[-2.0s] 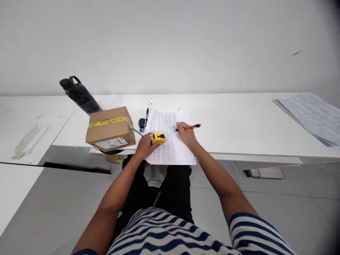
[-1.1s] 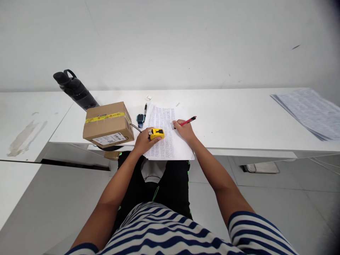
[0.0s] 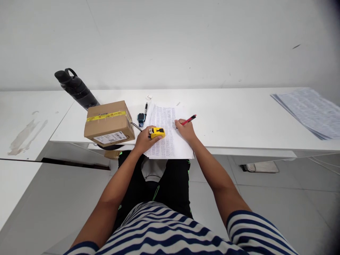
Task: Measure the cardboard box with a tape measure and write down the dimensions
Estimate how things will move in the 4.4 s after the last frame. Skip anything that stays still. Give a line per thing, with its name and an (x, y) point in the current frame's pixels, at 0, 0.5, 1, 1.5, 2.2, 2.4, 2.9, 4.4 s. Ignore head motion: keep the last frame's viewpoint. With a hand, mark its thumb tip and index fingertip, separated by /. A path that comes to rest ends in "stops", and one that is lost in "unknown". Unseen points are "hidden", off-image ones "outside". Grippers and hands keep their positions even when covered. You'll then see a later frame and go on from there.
yellow tape measure: (157, 132) (156, 132) (151, 144) (118, 159) (142, 109) (129, 108) (129, 126) (124, 114)
red pen: (186, 121) (186, 121) (165, 132) stops
left hand: (161, 137)/(155, 128) (161, 137)/(156, 129) (157, 154)/(150, 137) (92, 163)/(109, 161) (75, 123)/(75, 132) (91, 125)/(89, 132) (75, 113)/(79, 123) (96, 145)/(88, 131)
right hand: (176, 121)/(183, 128) (176, 121)/(180, 128) (161, 142)/(159, 124) (116, 174)/(113, 149) unknown

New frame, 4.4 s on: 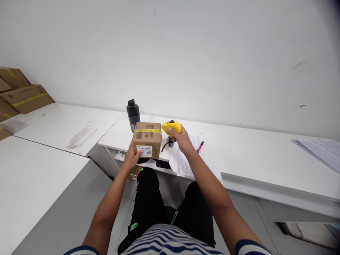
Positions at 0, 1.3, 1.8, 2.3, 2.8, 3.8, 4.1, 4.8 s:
yellow tape measure: (172, 127) (151, 124) (155, 125) (156, 125) (156, 124) (154, 124) (155, 125) (172, 127)
left hand: (140, 148)/(134, 137) (139, 135)/(138, 128) (139, 135)/(138, 128) (139, 135)/(138, 128) (140, 135)/(138, 127) (140, 134)/(139, 129) stops
right hand: (168, 128)/(170, 127) (149, 129)/(147, 122) (153, 130)/(152, 122) (153, 130)/(152, 122) (154, 130)/(152, 122) (152, 129)/(151, 122) (152, 130)/(151, 122) (169, 132)/(167, 124)

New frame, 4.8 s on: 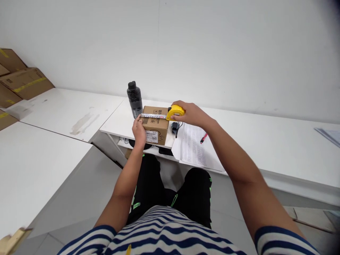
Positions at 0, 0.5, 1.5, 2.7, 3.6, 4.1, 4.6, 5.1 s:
yellow tape measure: (175, 112) (179, 114) (187, 126) (191, 142) stops
red pen: (204, 137) (204, 137) (204, 137) (221, 134) (221, 135) (222, 135) stops
left hand: (139, 121)/(141, 115) (139, 120)/(140, 114) (163, 139)/(159, 125) (194, 142)/(190, 140) (195, 141)/(191, 139) stops
right hand: (172, 118)/(170, 109) (177, 120)/(176, 112) (183, 133)/(189, 121) (214, 127)/(208, 135) (211, 131)/(213, 138) stops

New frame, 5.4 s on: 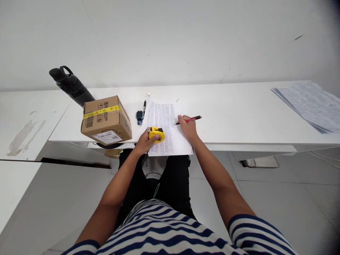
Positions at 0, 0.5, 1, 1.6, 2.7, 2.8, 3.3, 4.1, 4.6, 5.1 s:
yellow tape measure: (156, 135) (154, 134) (122, 140) (128, 103) (110, 141) (106, 140) (104, 136) (105, 135) (108, 115) (83, 118)
small cardboard box with yellow tape: (106, 120) (106, 120) (106, 120) (106, 120) (106, 120) (106, 120) (106, 125) (103, 125) (89, 129) (109, 135)
red pen: (189, 120) (168, 120) (168, 123) stops
left hand: (159, 134)/(158, 131) (155, 135)/(154, 131) (114, 150)/(120, 132) (65, 121)/(67, 132) (88, 91)/(87, 100) (98, 93)/(96, 100) (104, 99)/(105, 106) (106, 99)/(104, 109) (62, 90)/(88, 106) (82, 117)/(95, 119)
right hand: (179, 116)/(179, 124) (176, 119)/(173, 113) (119, 153)/(124, 125) (129, 111)/(132, 97) (99, 152)/(96, 131) (93, 153)/(90, 135) (86, 147)/(91, 127) (87, 146)/(91, 126) (102, 120)/(109, 99) (86, 126)/(76, 106)

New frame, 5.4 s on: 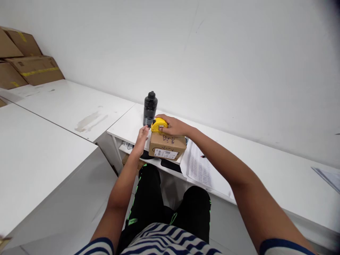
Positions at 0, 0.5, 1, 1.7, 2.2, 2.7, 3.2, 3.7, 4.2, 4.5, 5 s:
yellow tape measure: (159, 125) (163, 129) (187, 132) (198, 135) (197, 134) (196, 133) (164, 127) (197, 145) (209, 170) (203, 166) (203, 166)
small cardboard box with yellow tape: (167, 145) (169, 144) (169, 142) (168, 140) (168, 140) (167, 140) (170, 144) (168, 135) stops
red pen: (205, 156) (205, 156) (205, 156) (205, 156) (205, 156) (205, 156) (205, 156) (205, 156) (212, 151) (230, 155) (231, 159)
left hand: (146, 126)/(148, 125) (157, 136)/(153, 127) (157, 135)/(154, 127) (156, 133)/(151, 126) (155, 134)/(152, 126) (156, 134)/(152, 126) (158, 134)/(154, 126) (185, 165)/(169, 145) (212, 174)/(207, 167) (206, 168)/(200, 165) (207, 168)/(201, 165)
right hand: (161, 129)/(154, 117) (166, 133)/(156, 122) (191, 136)/(181, 126) (202, 140)/(193, 130) (200, 139)/(191, 129) (201, 139)/(191, 128) (168, 132)/(159, 121) (196, 155)/(197, 133) (221, 151)/(218, 145) (222, 148)/(218, 150) (221, 152)/(222, 160)

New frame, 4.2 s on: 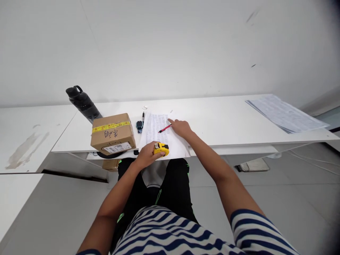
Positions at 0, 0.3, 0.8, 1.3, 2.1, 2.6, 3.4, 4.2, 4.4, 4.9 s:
yellow tape measure: (161, 149) (159, 147) (160, 147) (160, 147) (160, 147) (160, 147) (160, 146) (123, 155) (123, 147) (136, 120)
red pen: (166, 128) (178, 126) (179, 129) (180, 129) (180, 128) (180, 128) hidden (130, 141) stops
left hand: (163, 153)/(161, 147) (161, 147)/(158, 146) (161, 147)/(158, 146) (161, 147)/(158, 146) (161, 148)/(158, 146) (161, 147)/(159, 146) (161, 147)/(159, 145) (118, 164)/(115, 156) (85, 156)/(86, 161) (100, 130)/(99, 137)
right hand: (172, 126)/(169, 121) (169, 123)/(169, 125) (169, 127)/(173, 134) stops

